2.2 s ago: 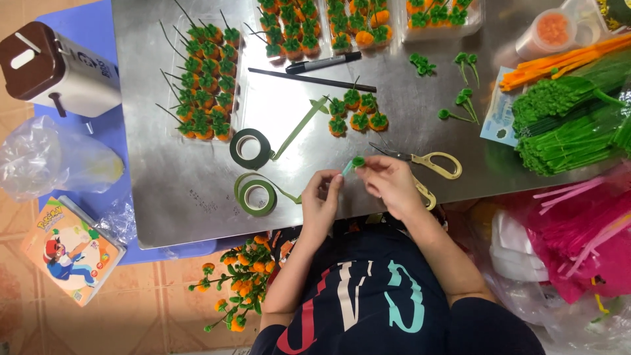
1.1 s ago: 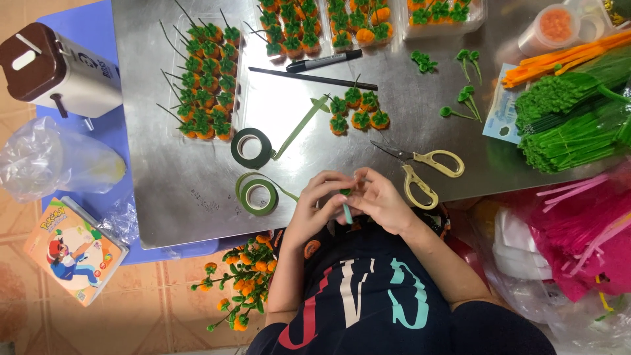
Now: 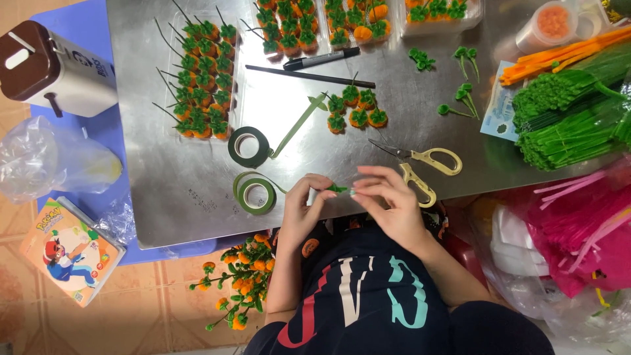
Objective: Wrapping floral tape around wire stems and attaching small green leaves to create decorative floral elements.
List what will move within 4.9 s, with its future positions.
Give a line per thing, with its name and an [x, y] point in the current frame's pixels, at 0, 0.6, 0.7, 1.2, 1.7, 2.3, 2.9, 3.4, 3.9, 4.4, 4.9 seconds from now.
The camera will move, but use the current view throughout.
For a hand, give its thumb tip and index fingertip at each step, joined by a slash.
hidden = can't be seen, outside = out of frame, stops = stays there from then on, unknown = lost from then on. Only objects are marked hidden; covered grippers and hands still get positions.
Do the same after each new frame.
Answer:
small green bud on wire stem: [338, 188] [336, 198] [336, 198] [333, 192] [320, 195] [339, 180] [367, 165] [367, 168] [358, 177] [328, 192] [327, 193]
left hand: [336, 190]/[331, 187] [342, 200]/[338, 196] [344, 199]/[340, 195] [332, 200]/[323, 181] [302, 194]/[300, 190] [334, 198]/[322, 177] [333, 203]/[320, 178] [350, 213]/[340, 194] [336, 213]/[342, 207] [330, 197]/[331, 194] [327, 198]/[328, 200]
right hand: [354, 197]/[354, 190] [346, 201]/[343, 201] [346, 201]/[343, 199] [342, 198]/[340, 193] [324, 201]/[323, 194] [343, 188]/[341, 181] [368, 173]/[365, 167] [369, 176]/[367, 172] [362, 185]/[363, 181] [332, 203]/[337, 180] [331, 201]/[332, 192]

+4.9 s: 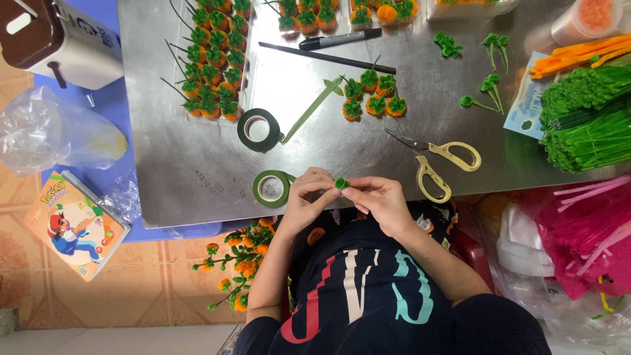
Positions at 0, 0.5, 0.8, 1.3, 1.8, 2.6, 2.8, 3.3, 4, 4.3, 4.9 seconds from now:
small green bud on wire stem: [340, 183] [332, 175] [330, 176] [332, 174] [332, 172] [331, 169] [324, 164] [327, 163] [329, 168] [333, 172] [337, 160]
left hand: [340, 189]/[341, 191] [334, 180]/[334, 181] [333, 178]/[336, 174] [331, 173]/[336, 171] [331, 172]/[334, 171] [330, 172]/[329, 172] [327, 168]/[328, 167] [328, 169]/[327, 171] [327, 171]/[329, 167] [330, 177]/[336, 169] [333, 172]/[332, 171]
right hand: [344, 192]/[345, 182] [338, 181]/[334, 180] [339, 184]/[337, 180] [339, 177]/[339, 169] [338, 174]/[333, 171] [335, 174]/[336, 178] [331, 172]/[330, 170] [333, 172]/[334, 165] [334, 174]/[330, 170] [335, 175]/[326, 161] [333, 166]/[328, 158]

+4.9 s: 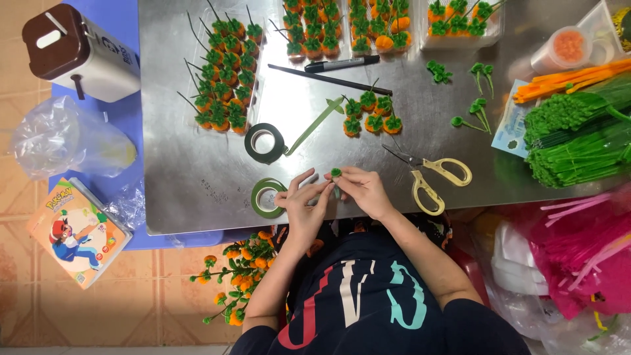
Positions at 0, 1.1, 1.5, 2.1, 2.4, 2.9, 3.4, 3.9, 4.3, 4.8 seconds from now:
right hand: [332, 179]/[328, 171] [328, 186]/[321, 179] [332, 182]/[333, 182] [328, 184]/[325, 171] [333, 180]/[333, 178] [322, 183]/[333, 180] [329, 187]/[325, 182] [330, 187]/[337, 190] [325, 184]/[340, 187] [327, 183]/[324, 178]

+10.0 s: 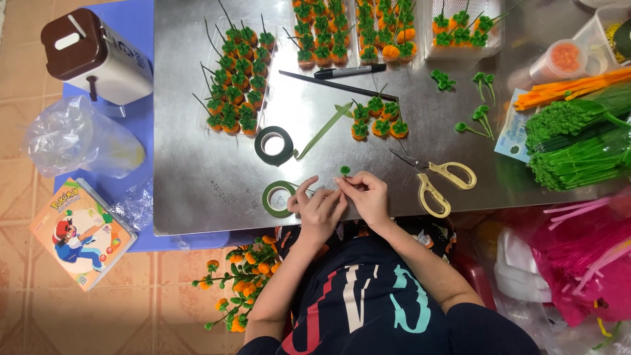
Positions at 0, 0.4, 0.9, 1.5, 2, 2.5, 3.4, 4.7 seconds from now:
small green bud on wire stem: [345, 172] [351, 172] [347, 168] [343, 172] [354, 170] [363, 172] [362, 169] [361, 167]
right hand: [337, 181]/[343, 180] [337, 178]/[348, 183] [335, 180]/[340, 175] [334, 186]/[339, 178] [339, 183]/[345, 181] [345, 183]/[343, 173] [350, 177]/[343, 172] [347, 179]/[345, 165]

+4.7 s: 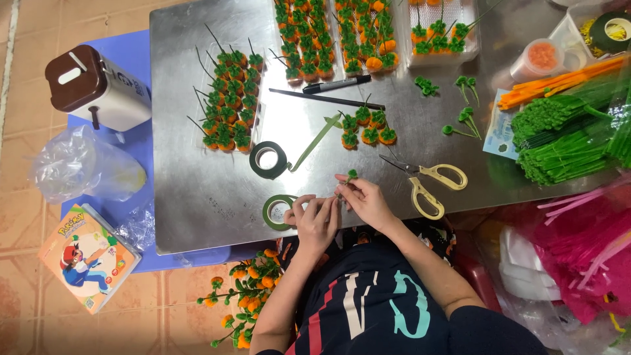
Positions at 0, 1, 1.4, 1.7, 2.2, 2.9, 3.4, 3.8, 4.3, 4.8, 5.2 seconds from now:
small green bud on wire stem: [352, 176] [356, 176] [356, 177] [356, 179] [357, 184] [363, 189] [369, 193] [370, 194] [363, 199] [382, 176] hidden
gold-handled scissors: [422, 177] [419, 175] [400, 176] [399, 197] [382, 243] [372, 236] [366, 236] [363, 232] [377, 242] [408, 218] [422, 215]
left hand: [334, 199]/[335, 197] [336, 197]/[335, 195] [336, 197]/[335, 196] [333, 197]/[332, 197] [333, 196]/[332, 195] [330, 197]/[320, 181] [334, 199]/[317, 181] [337, 200]/[322, 182] [327, 195]/[327, 184] [338, 208]/[359, 193] [364, 198]/[384, 186]
right hand: [339, 188]/[336, 174] [428, 194]/[441, 167] [416, 202]/[419, 168] [423, 215]/[420, 195] [398, 270]/[393, 250] [366, 245]/[371, 262] [357, 245]/[366, 259] [353, 242]/[373, 260] [374, 258]/[386, 262] [414, 245]/[429, 227] [432, 242]/[445, 217]

